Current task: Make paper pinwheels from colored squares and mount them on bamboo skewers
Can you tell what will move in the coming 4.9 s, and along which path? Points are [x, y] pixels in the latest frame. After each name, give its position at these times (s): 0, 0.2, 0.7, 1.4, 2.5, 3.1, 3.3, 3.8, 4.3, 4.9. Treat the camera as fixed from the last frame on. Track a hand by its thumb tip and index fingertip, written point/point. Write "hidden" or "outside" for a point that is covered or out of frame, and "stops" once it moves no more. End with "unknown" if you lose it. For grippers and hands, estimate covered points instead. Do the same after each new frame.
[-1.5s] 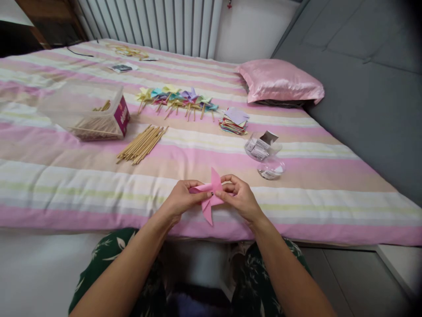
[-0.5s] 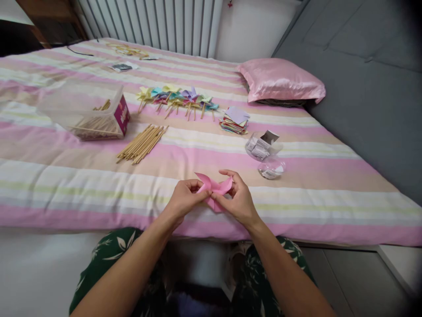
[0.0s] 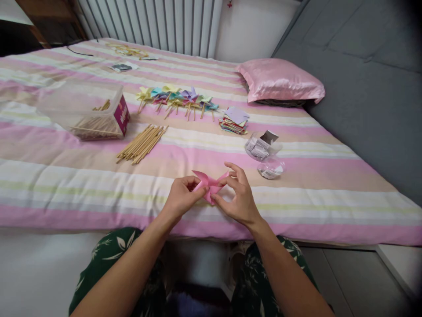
pink paper pinwheel: [211, 187] [212, 187] [208, 183] [208, 179] [195, 174] [206, 181] [202, 180] [215, 185] [217, 186] [222, 186]
left hand: [211, 188]/[208, 190] [212, 190]/[209, 192] [204, 187]/[206, 183] [204, 186]/[206, 184] [198, 174]/[191, 178] [209, 182]/[201, 185] [206, 180]/[199, 184] [215, 186]/[210, 187] [215, 189]/[215, 190] [155, 151]/[157, 153]
right hand: [214, 194]/[218, 188] [214, 195]/[215, 191] [215, 193]/[219, 179] [214, 192]/[207, 180] [209, 197]/[213, 188] [207, 195]/[209, 194] [210, 194]/[211, 191] [214, 189]/[214, 187] [215, 189]/[215, 188] [220, 187]/[220, 187]

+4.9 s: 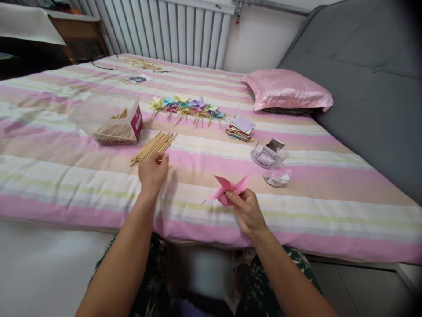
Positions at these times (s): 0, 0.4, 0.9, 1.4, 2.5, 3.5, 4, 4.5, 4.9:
pink paper pinwheel: [228, 190] [226, 194] [227, 193] [255, 180] [248, 186] [237, 194] stops
bamboo skewer: hidden hidden hidden [201, 179] [218, 179] [223, 186] [225, 187] stops
left hand: [166, 155]/[168, 158] [149, 156]/[145, 157] [144, 153]/[140, 151] [184, 178]/[184, 177] [216, 185]/[214, 183] [218, 194]/[219, 189] stops
right hand: [227, 192]/[227, 191] [224, 195]/[224, 194] [226, 193]/[226, 194] [253, 183]/[255, 181] [245, 187]/[244, 185] [237, 194]/[239, 191] [237, 195]/[239, 192] stops

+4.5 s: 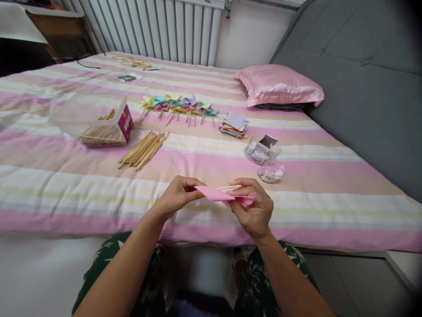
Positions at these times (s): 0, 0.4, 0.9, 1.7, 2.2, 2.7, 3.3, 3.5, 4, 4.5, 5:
pink paper pinwheel: [228, 195] [228, 196] [227, 198] [228, 198] [227, 199] [226, 199] [226, 199] [226, 199] [226, 197] [229, 199] [233, 183]
right hand: [228, 197]/[229, 194] [228, 197]/[229, 195] [228, 199]/[229, 197] [228, 199]/[231, 199] [229, 199]/[231, 198] [229, 199]/[232, 198] [229, 198]/[232, 197] [229, 198]/[232, 197] [231, 197]/[232, 197] [232, 197]/[239, 200] [233, 187]/[245, 174]

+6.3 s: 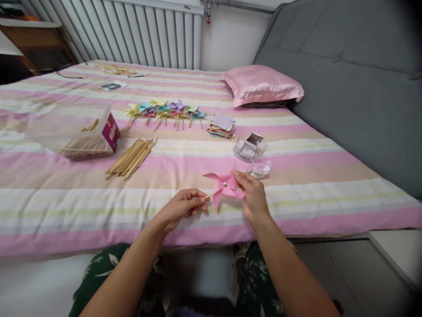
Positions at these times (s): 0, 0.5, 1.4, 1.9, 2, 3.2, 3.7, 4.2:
pink paper pinwheel: [226, 185] [224, 184] [207, 165] [208, 165] [210, 166] [223, 181] [223, 181] [218, 174]
bamboo skewer: [210, 195] [209, 201] [202, 188] [202, 188] [203, 188] [211, 198] [212, 199] [208, 194]
left hand: [208, 200]/[209, 202] [210, 207]/[211, 213] [206, 195]/[206, 199] [206, 195]/[207, 198] [207, 195]/[207, 199] [213, 208]/[214, 212] [214, 208]/[215, 212] [211, 202]/[212, 207]
right hand: [235, 173]/[233, 174] [244, 168]/[234, 171] [215, 185]/[215, 190] [225, 179]/[225, 184] [229, 177]/[227, 177] [223, 181]/[228, 186] [224, 181]/[229, 188] [230, 175]/[227, 178]

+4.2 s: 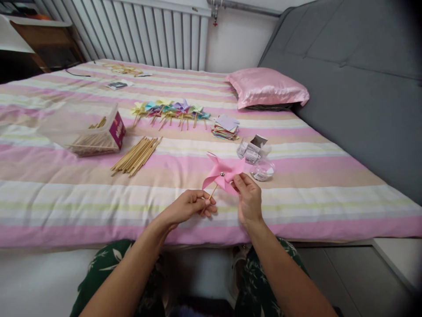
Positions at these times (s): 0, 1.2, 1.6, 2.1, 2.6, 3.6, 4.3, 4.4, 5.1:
pink paper pinwheel: [223, 174] [206, 161] [213, 164] [217, 170] [209, 175] [200, 186] [200, 187] [200, 187] [203, 178]
bamboo skewer: [212, 194] [202, 184] [207, 187] [211, 194] [208, 202] [203, 211] [202, 211] [203, 211] [206, 204]
left hand: [215, 202]/[216, 206] [206, 189]/[207, 192] [211, 193]/[212, 197] [214, 199]/[212, 204] [202, 186]/[199, 184] [201, 185]/[189, 191] [201, 186]/[199, 186] [201, 186]/[200, 184] [189, 176]/[189, 176]
right hand: [235, 176]/[232, 178] [234, 177]/[228, 178] [214, 188]/[210, 186] [210, 191]/[208, 194] [205, 196]/[202, 198] [199, 205]/[198, 212] [198, 205]/[201, 211] [199, 204]/[200, 210] [203, 197]/[201, 202]

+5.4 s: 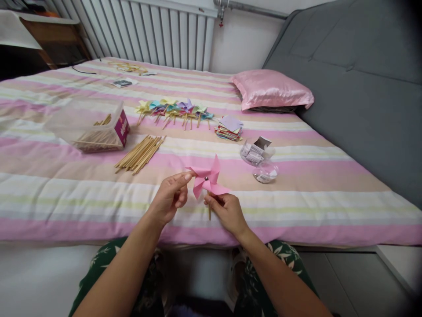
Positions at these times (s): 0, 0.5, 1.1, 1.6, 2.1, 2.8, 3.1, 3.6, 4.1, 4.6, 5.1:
pink paper pinwheel: [206, 179] [202, 182] [199, 184] [202, 181] [203, 178] [200, 183] [200, 183] [200, 184] [200, 183] [214, 171] [228, 166]
bamboo skewer: [209, 203] [208, 206] [207, 208] [208, 206] [207, 206] [206, 210] [206, 211] [206, 212] [206, 211] [212, 198] [219, 189]
left hand: [193, 175]/[199, 175] [191, 178]/[185, 190] [195, 177]/[192, 188] [192, 174]/[196, 178] [201, 181]/[200, 181] [202, 183]/[201, 176] [202, 183]/[200, 177] [202, 183]/[199, 181] [203, 182]/[196, 190] [210, 188]/[207, 187] [221, 203]/[219, 204]
right hand: [207, 197]/[204, 202] [204, 199]/[204, 207] [205, 202]/[204, 208] [205, 198]/[204, 205] [204, 198]/[202, 202] [201, 202]/[201, 209] [202, 202]/[200, 207] [200, 203]/[199, 210] [201, 201]/[200, 208] [212, 191]/[209, 197] [219, 185]/[215, 187]

